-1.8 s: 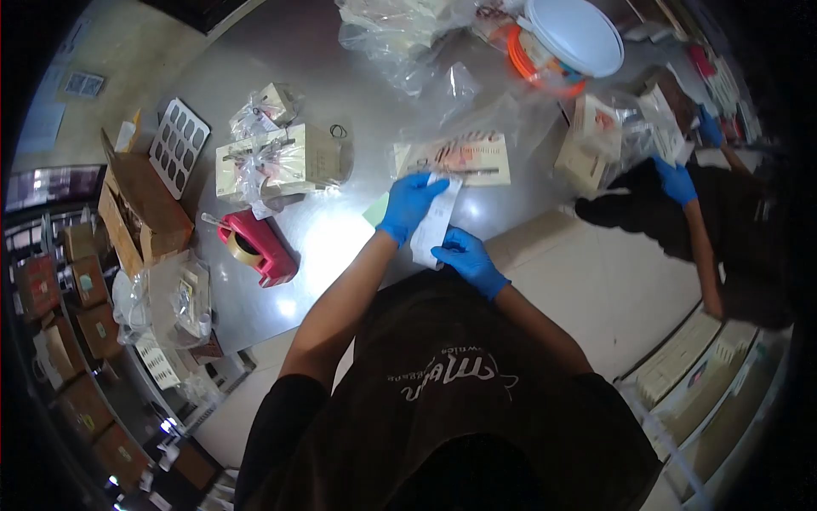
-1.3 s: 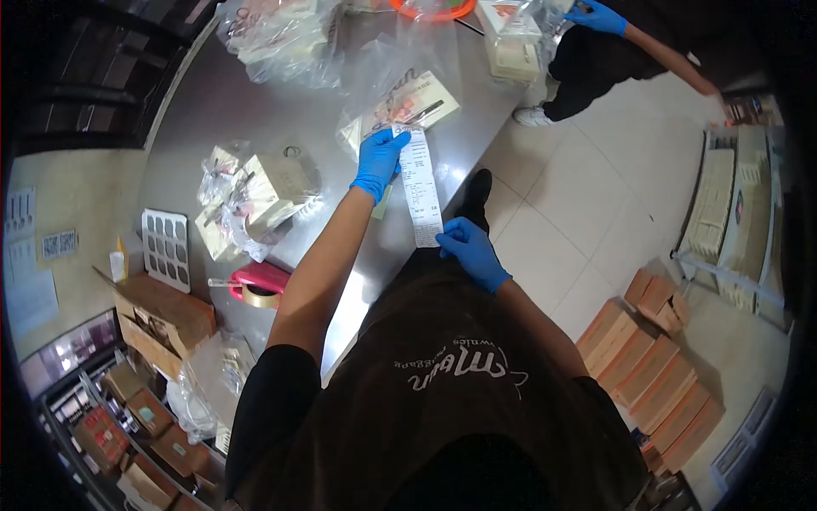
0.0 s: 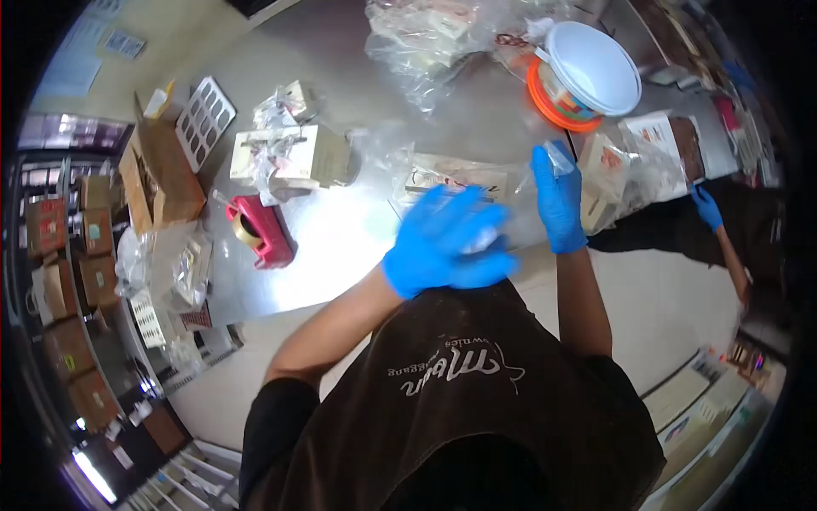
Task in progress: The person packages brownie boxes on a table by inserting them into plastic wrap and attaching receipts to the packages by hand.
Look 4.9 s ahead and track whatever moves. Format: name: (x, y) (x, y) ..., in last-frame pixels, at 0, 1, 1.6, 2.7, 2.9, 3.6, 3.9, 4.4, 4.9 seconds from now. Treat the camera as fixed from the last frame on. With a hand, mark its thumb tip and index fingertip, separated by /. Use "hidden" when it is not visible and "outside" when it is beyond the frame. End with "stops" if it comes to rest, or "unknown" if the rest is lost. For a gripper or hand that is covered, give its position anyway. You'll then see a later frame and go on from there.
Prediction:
cream brownie box in clear plastic bag: (457, 179) (459, 202) (448, 200) (440, 198) (470, 189) (478, 182) (475, 183) (472, 191) (459, 207)
left hand: (454, 191)/(448, 159) (463, 187)/(464, 159) (455, 205)/(436, 196) (442, 186)/(431, 180) (429, 204)/(417, 202) (435, 201)/(421, 192) (434, 202)/(418, 191) (440, 203)/(422, 193) (441, 198)/(420, 192)
right hand: (529, 151)/(536, 161) (470, 199)/(472, 189) (452, 198)/(449, 190) (419, 166)/(417, 153) (300, 234)/(294, 225) (265, 281)/(271, 289) (268, 279)/(275, 284) (302, 253)/(314, 249) (444, 193)/(457, 194)

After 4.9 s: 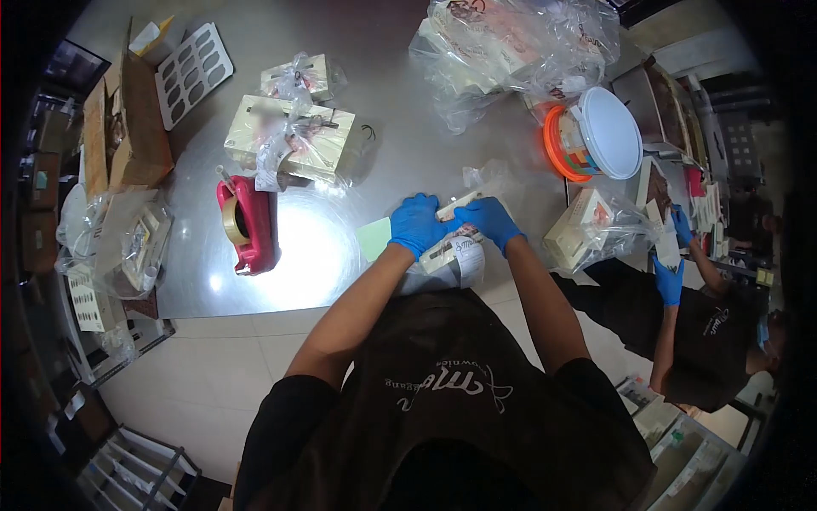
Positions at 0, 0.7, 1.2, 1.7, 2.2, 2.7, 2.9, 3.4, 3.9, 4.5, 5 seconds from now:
cream brownie box in clear plastic bag: (460, 230) (473, 217) (476, 228) (471, 220) (467, 210) (462, 216) (456, 218) (434, 217) (434, 216) (461, 211) (468, 216)
left hand: (461, 223)/(435, 210) (469, 260)/(467, 209) (433, 238)/(412, 217) (460, 239)/(450, 213) (488, 198)/(476, 200) (458, 207)/(451, 194) (445, 202)/(446, 195) (431, 184)/(436, 182) (418, 182)/(415, 184) (435, 200)/(433, 184) (439, 196)/(440, 184)
right hand: (457, 216)/(465, 218) (471, 218)/(484, 216) (489, 197)/(491, 164) (478, 207)/(487, 166) (459, 203)/(463, 187) (475, 178)/(452, 188) (471, 211)/(469, 203) (457, 201)/(453, 193) (467, 210)/(462, 194) (479, 209)/(476, 189) (473, 221)/(470, 196)

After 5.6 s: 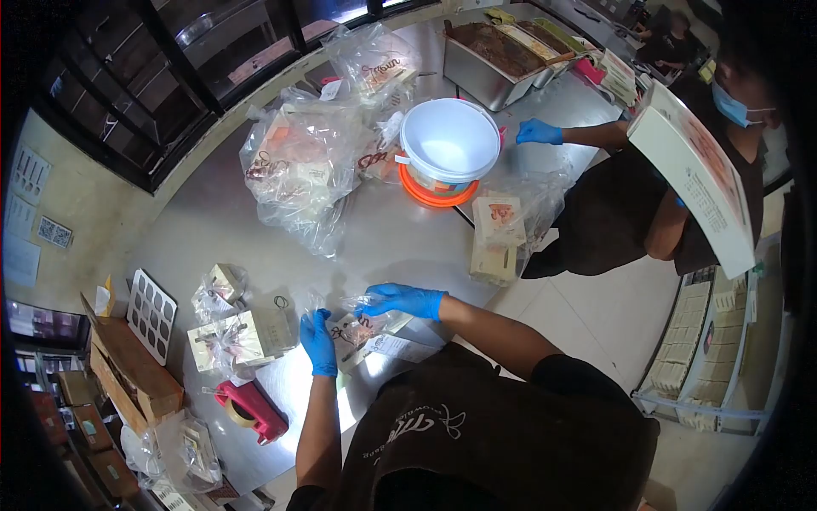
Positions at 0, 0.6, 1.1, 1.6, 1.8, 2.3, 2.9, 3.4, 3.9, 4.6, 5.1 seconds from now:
left hand: (318, 313)/(326, 316) (360, 310)/(347, 303) (338, 313)/(342, 300) (332, 313)/(337, 310) (323, 312)/(319, 315) (339, 323)/(336, 319) (338, 311)/(333, 319) (346, 310)/(344, 306) (351, 315)/(340, 308) (354, 313)/(351, 307) (348, 310)/(347, 307)
right hand: (366, 310)/(360, 309) (337, 298)/(347, 313) (346, 302)/(350, 303) (353, 320)/(348, 316) (383, 338)/(382, 335) (379, 316)/(378, 308) (391, 331)/(389, 324) (361, 297)/(357, 295) (353, 305)/(349, 301) (359, 321)/(351, 322) (359, 303)/(363, 302)

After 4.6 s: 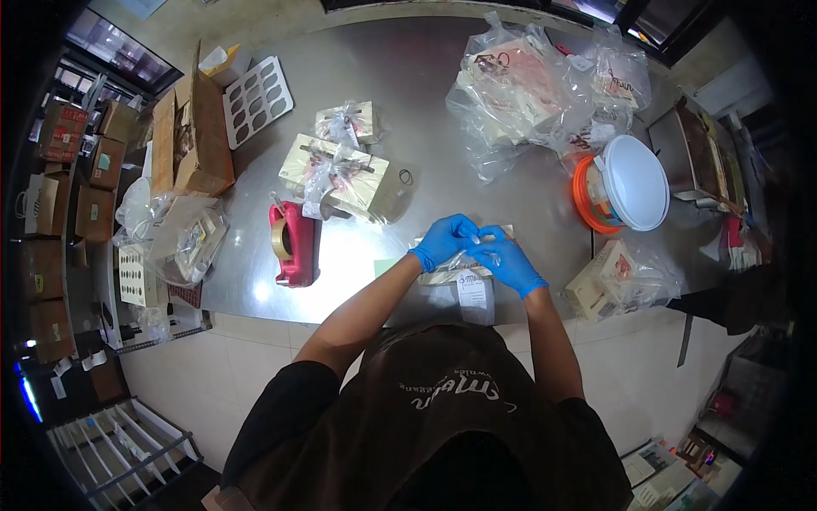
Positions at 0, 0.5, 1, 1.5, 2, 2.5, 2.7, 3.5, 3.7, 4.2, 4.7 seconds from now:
cream brownie box in clear plastic bag: (461, 255) (467, 252) (463, 253) (473, 230) (424, 152) stops
long white paper receipt: (475, 295) (475, 295) (475, 295) (482, 287) (491, 175) (477, 169) stops
stacked brownie boxes in clear plastic bag: (608, 278) (608, 278) (608, 278) (608, 278) (608, 278) (604, 274) (590, 266) (494, 237) (494, 237) (496, 225) (495, 228)
long white paper receipt: hidden hidden hidden hidden hidden hidden hidden (506, 280) (496, 279) (487, 303) (490, 310)
left hand: (474, 241)/(475, 233) (476, 235)/(474, 232) (465, 229)/(464, 226) (466, 261)/(490, 229) (469, 179)/(462, 145) (620, 309)/(623, 274) (594, 295)/(602, 275) (435, 226)/(415, 211) (498, 325)/(511, 317) (489, 254)/(507, 239) (487, 250)/(509, 236)
right hand: (477, 251)/(471, 246) (481, 236)/(485, 239) (475, 251)/(476, 253) (513, 253)/(518, 241) (656, 289)/(670, 275) (647, 268)/(644, 259) (618, 268)/(614, 259) (586, 252)/(604, 238) (508, 282)/(518, 263) (482, 330)/(477, 323) (485, 341)/(481, 338)

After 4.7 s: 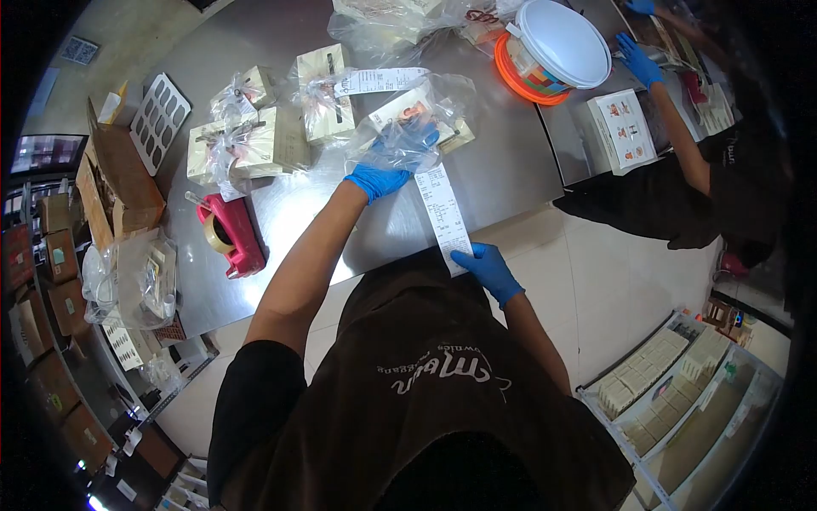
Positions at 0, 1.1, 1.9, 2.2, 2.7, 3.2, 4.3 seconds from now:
stacked brownie boxes in clear plastic bag: (415, 128) (404, 125) (430, 101) (430, 126) (423, 142) (425, 140) (406, 151)
long white paper receipt: (443, 217) (429, 186) stops
left hand: (418, 156)/(436, 132) (390, 148)/(362, 118) (369, 157)/(345, 138) (422, 153)/(416, 127) (405, 128)/(404, 101) (430, 136)/(413, 123) (414, 140)/(393, 126)
right hand: (454, 254)/(450, 253) (426, 132)/(408, 93) (510, 120)/(504, 99) (517, 114)/(514, 93) (424, 118)/(426, 124) (423, 138)/(428, 137) (393, 117)/(388, 100)

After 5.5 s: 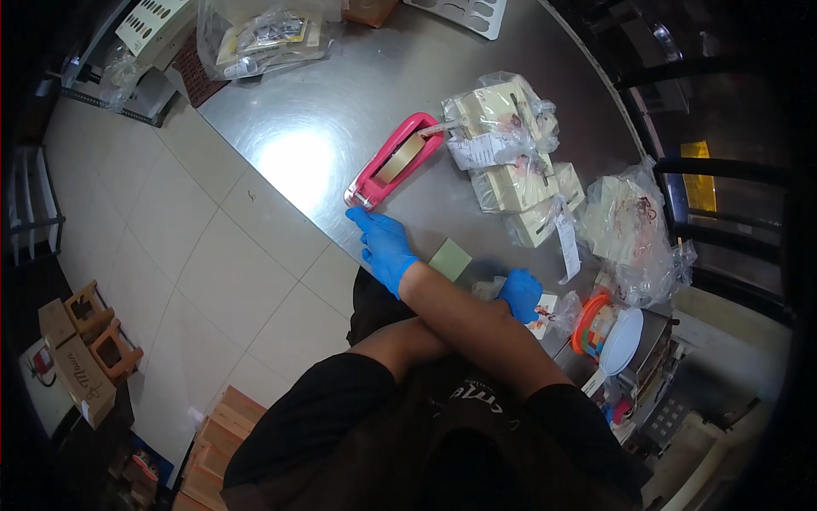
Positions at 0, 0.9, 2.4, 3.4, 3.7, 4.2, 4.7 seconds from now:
stacked brownie boxes in clear plastic bag: (535, 310) (527, 317) (570, 342) (532, 312) (541, 318) (540, 314) (534, 311)
left hand: (483, 316)/(471, 295) (542, 321)/(534, 295) (546, 362)/(560, 311) (547, 319)/(551, 306) (544, 313)/(548, 309) (547, 296)/(551, 297) (553, 296)/(553, 292)
right hand: (348, 213)/(350, 218) (543, 315)/(540, 318) (595, 346)/(628, 319) (559, 301)/(543, 297) (552, 326)/(557, 324) (562, 320)/(565, 317) (536, 329)/(539, 325)

